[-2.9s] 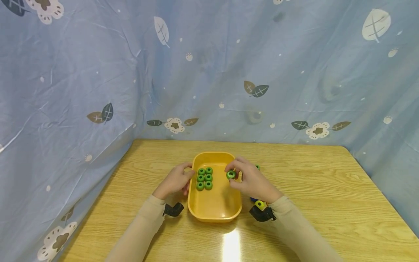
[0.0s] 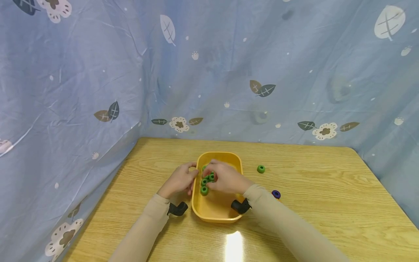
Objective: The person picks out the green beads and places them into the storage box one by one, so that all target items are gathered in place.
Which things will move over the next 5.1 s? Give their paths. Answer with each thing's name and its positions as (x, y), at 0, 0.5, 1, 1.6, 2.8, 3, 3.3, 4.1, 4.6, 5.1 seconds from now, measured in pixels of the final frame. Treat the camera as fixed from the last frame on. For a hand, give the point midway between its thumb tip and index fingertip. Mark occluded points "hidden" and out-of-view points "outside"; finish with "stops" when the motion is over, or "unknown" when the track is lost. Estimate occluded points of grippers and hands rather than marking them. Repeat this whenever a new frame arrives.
green ring bead: (261, 169) (261, 169) hidden hidden (263, 172) (263, 174) (264, 175) (262, 168) (252, 172) (234, 180)
right hand: (206, 182) (219, 175) (238, 168) (259, 164) (261, 175) (262, 177) (262, 178) (261, 171) (250, 174) (233, 184)

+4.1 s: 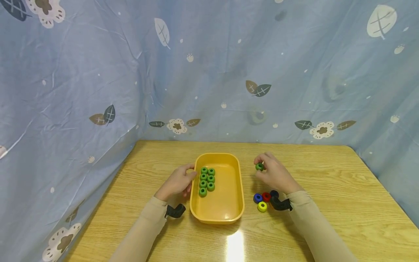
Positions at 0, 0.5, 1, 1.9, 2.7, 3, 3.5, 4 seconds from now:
green ring bead: (259, 167) (248, 170) (231, 178) (210, 179) (208, 189) (209, 191) stops
right hand: (258, 170) (247, 173) (229, 182) (207, 183) (207, 195) (209, 195) (209, 193) (208, 186)

